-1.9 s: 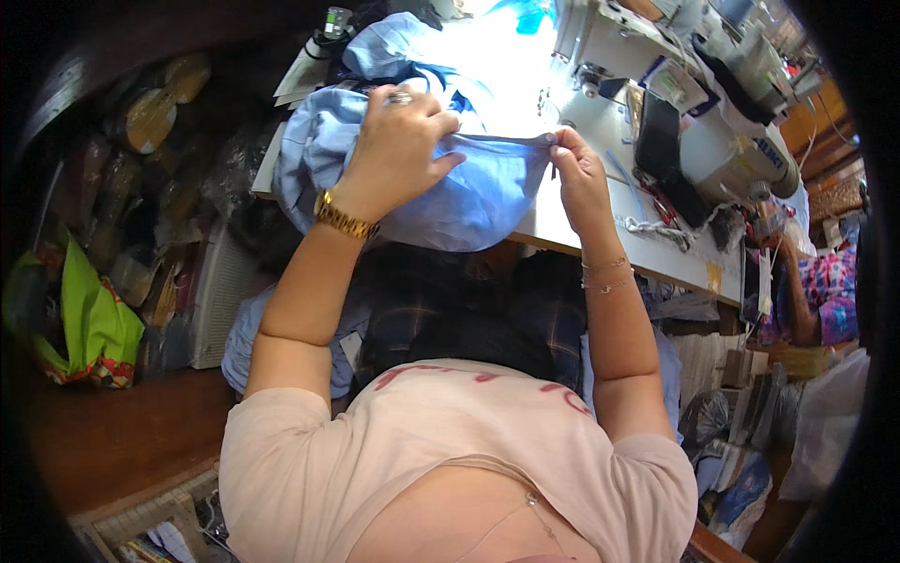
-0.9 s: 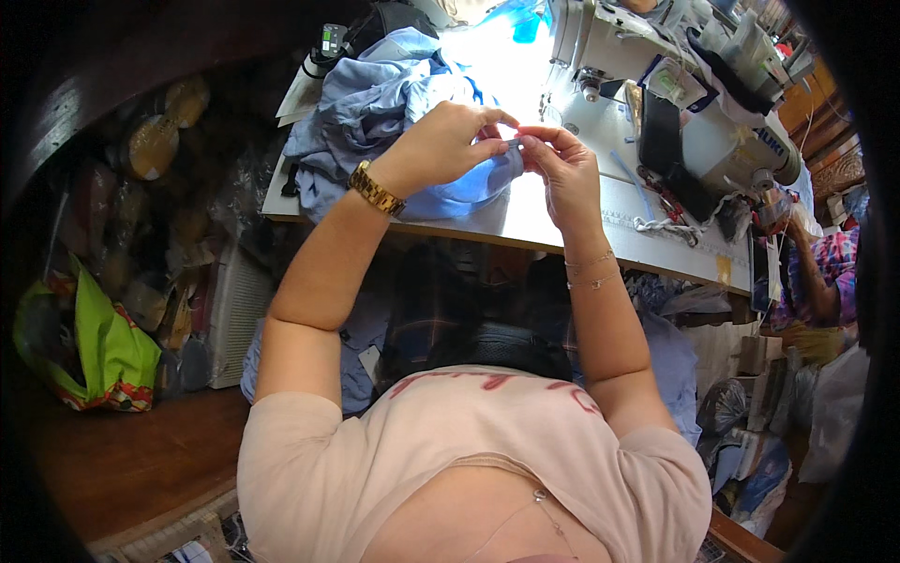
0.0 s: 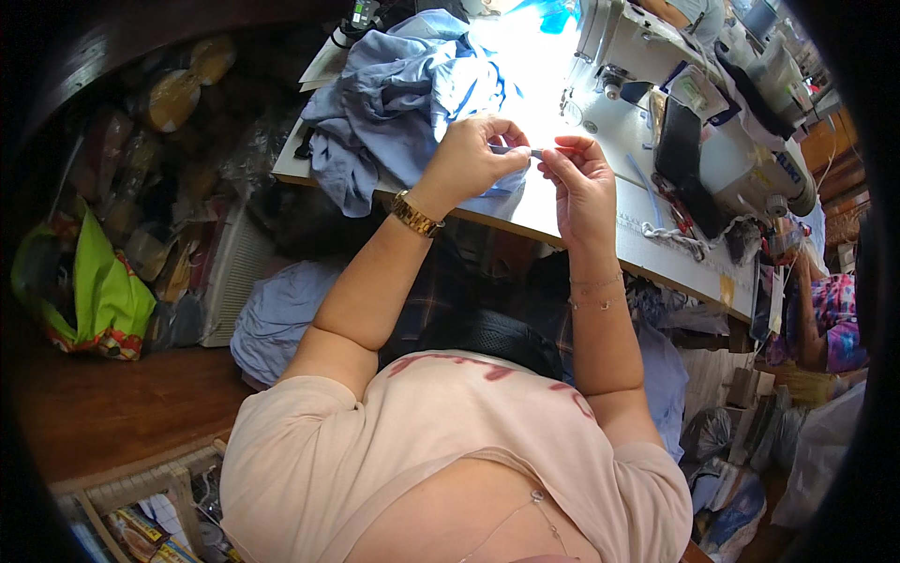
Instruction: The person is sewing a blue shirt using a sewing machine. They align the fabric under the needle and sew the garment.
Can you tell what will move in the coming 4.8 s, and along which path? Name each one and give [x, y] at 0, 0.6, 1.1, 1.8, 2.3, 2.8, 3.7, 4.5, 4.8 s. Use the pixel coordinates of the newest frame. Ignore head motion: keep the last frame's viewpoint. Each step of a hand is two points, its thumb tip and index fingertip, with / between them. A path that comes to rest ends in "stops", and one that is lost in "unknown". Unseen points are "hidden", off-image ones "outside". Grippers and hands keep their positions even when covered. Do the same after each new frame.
light blue shirt: [401, 113] [404, 107] [402, 107] [413, 118] [411, 101] [422, 95] [413, 87] [418, 95] [418, 93]
left hand: [527, 154]/[521, 146] [528, 142]/[518, 138] [518, 136]/[520, 134] [514, 212]/[514, 203] [542, 136]/[542, 127] [555, 99]/[551, 86] [518, 133]/[512, 121] [562, 130]/[554, 121] [559, 126]/[555, 118]
right hand: [550, 150]/[557, 137] [553, 163]/[561, 146] [539, 190]/[549, 140] [534, 214]/[531, 204] [555, 194]/[552, 188] [568, 134]/[568, 128] [561, 132]/[564, 127] [566, 126]/[567, 121] [567, 127]/[569, 120]

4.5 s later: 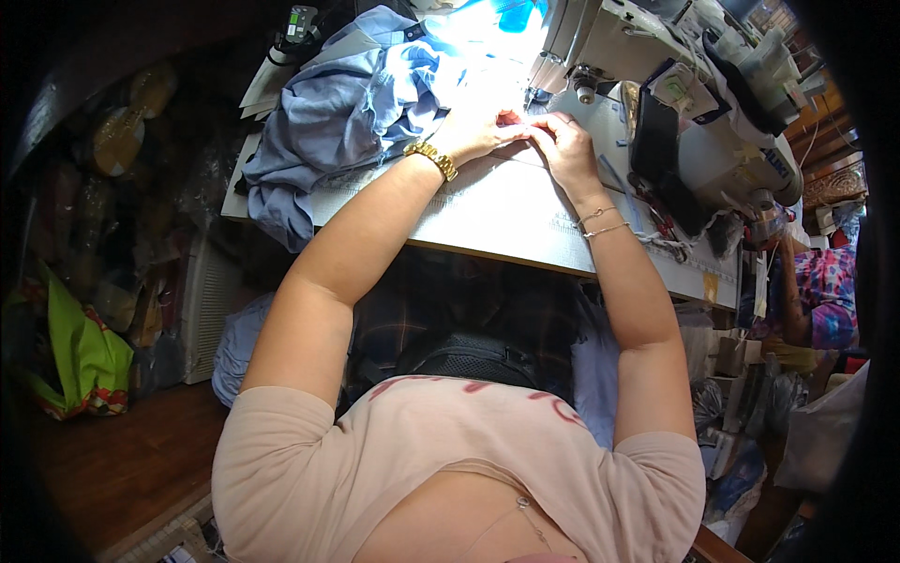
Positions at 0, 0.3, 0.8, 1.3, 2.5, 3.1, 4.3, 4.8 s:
left hand: [527, 133]/[518, 123] [524, 129]/[519, 120] [522, 136]/[520, 125] [528, 133]/[518, 123] [501, 128]/[516, 128] [510, 139]/[523, 138] [507, 121]/[521, 119] [506, 119]/[521, 117]
right hand: [532, 129]/[533, 122] [533, 130]/[534, 121] [537, 131]/[538, 123] [534, 129]/[537, 122] [533, 138]/[530, 130] [547, 150]/[533, 143] [538, 137]/[531, 127] [543, 133]/[532, 124]

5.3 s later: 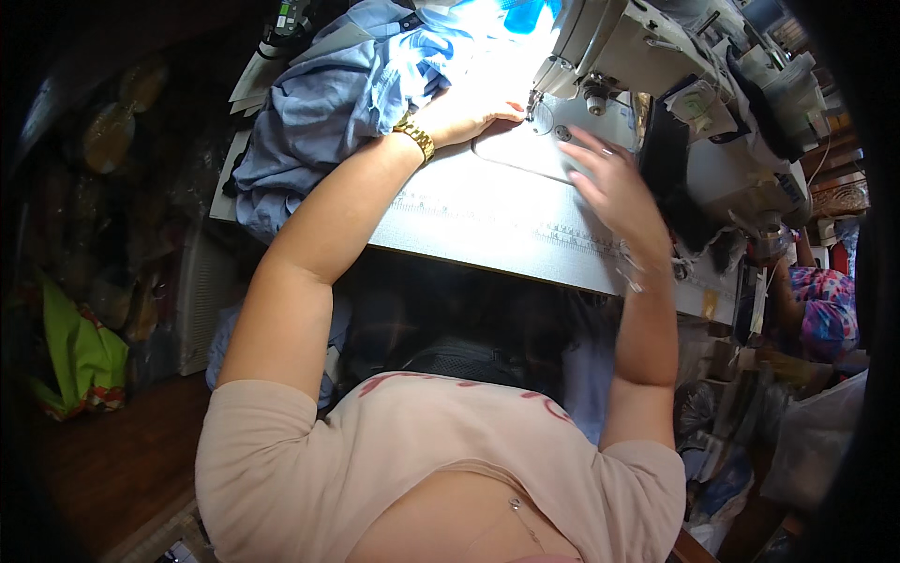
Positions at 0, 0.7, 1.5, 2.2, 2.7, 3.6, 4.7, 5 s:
light blue shirt: [349, 104] [350, 100] [353, 99] [355, 97] [353, 99] [356, 102] [365, 110] [367, 109]
left hand: [510, 117]/[525, 114] [518, 113]/[526, 111] [513, 106]/[528, 106] [508, 115]/[528, 117] [506, 109]/[525, 109] [517, 118]/[534, 109] [479, 162]/[480, 146] [496, 149]/[494, 139]
right hand: [582, 163]/[572, 145] [720, 234]/[736, 213] [718, 237]/[718, 222] [717, 236]/[721, 219] [720, 239]/[734, 213] [832, 209]/[829, 198] [760, 198]/[757, 193] [677, 245]/[682, 236]

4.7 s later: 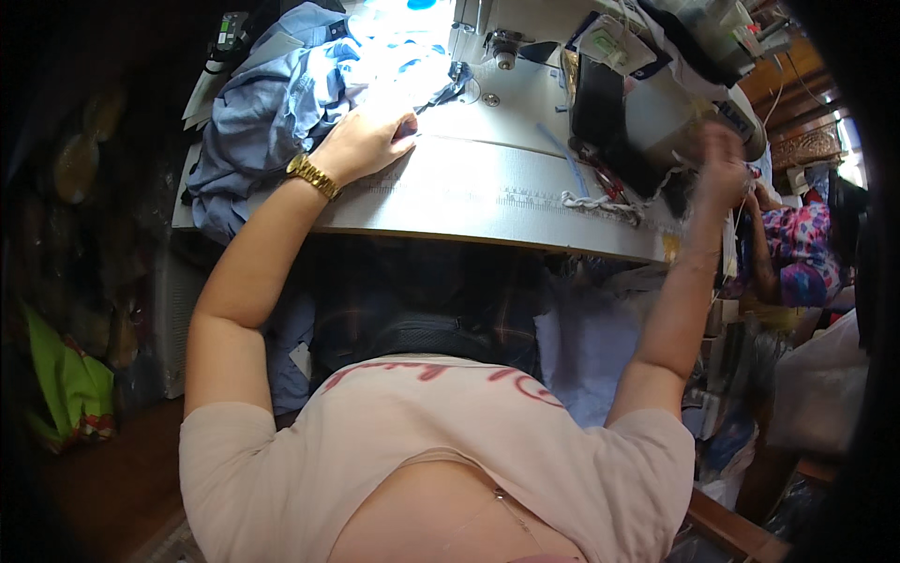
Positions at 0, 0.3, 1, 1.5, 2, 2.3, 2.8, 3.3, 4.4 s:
red thread snips with white cord: [606, 183] [602, 183] [506, 127] [464, 123] [461, 116] [460, 113] [459, 112] [463, 111] [484, 107]
left hand: [404, 140]/[403, 125] [419, 126]/[417, 117] [442, 124]/[452, 101] [437, 114]/[445, 92] [439, 112]/[443, 91] [438, 109]/[443, 86] [437, 113]/[444, 88] [437, 114]/[445, 89] [436, 142]/[435, 115]
right hand: [700, 129]/[697, 126] [621, 190]/[625, 181] [518, 137]/[514, 127] [464, 139]/[466, 121] [460, 131]/[464, 112] [463, 126]/[469, 114] [457, 124]/[465, 113] [466, 124]/[470, 114] [489, 114]/[490, 108]

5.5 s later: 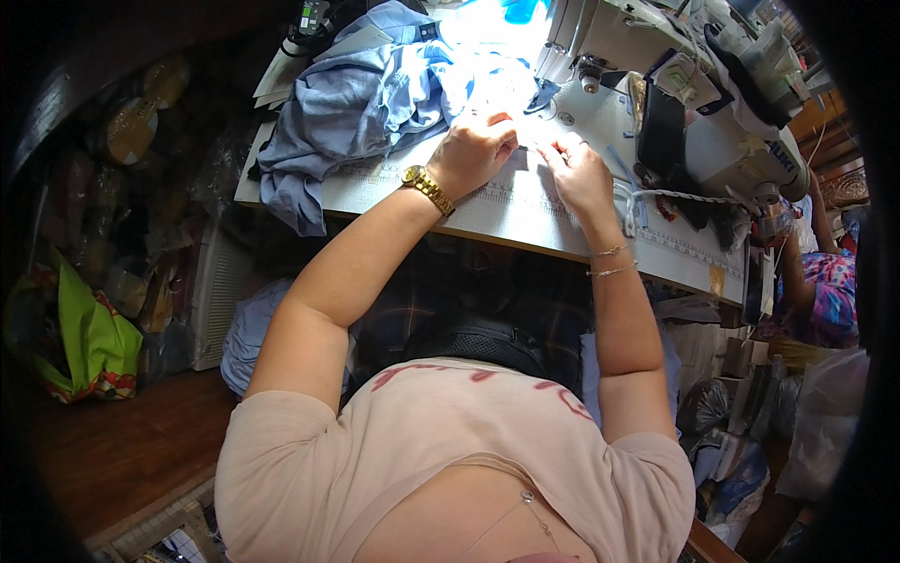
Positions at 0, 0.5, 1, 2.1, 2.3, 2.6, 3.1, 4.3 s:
red thread snips with white cord: [548, 146] [539, 147] [637, 201] [666, 220] [665, 220] [625, 189] [540, 133] [656, 196]
left hand: [510, 146]/[510, 141] [512, 144]/[509, 140] [515, 160]/[518, 157] [503, 127]/[512, 108] [508, 126]/[517, 106] [510, 134]/[516, 108] [517, 138]/[520, 114] [519, 110]/[524, 96]
right hand: [541, 147]/[548, 144] [537, 150]/[543, 146] [631, 202]/[640, 193] [658, 223]/[670, 204] [660, 228]/[675, 209] [620, 197]/[631, 176] [536, 144]/[542, 124] [658, 215]/[664, 194]

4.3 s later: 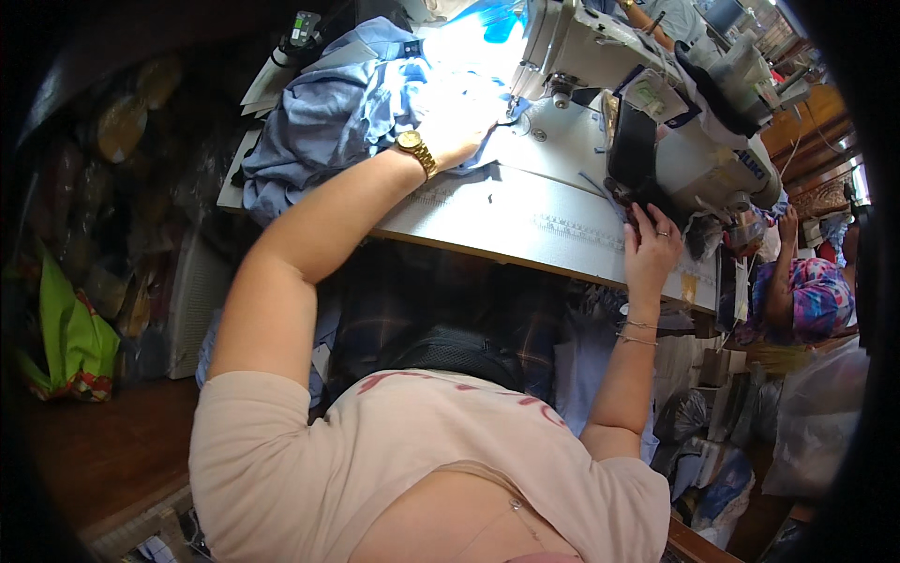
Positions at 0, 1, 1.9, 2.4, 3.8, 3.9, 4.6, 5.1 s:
light blue shirt: [354, 115] [349, 142] [356, 152] [383, 147] [373, 249] [450, 259] [575, 328] [661, 373]
red thread snips with white cord: [629, 208] [642, 231] stops
left hand: [496, 126]/[502, 112] [431, 178]/[443, 147] [434, 247]/[436, 241] [453, 193]/[450, 189] [380, 270]/[411, 273] [398, 261]/[429, 263] [530, 226]/[544, 234] [611, 319]/[625, 316]
right hand: [630, 226]/[636, 206] [541, 210]/[553, 186] [494, 251]/[497, 245] [461, 302]/[455, 283] [505, 197]/[426, 198] [560, 212]/[505, 205] [604, 312]/[577, 292] [622, 419]/[630, 382]

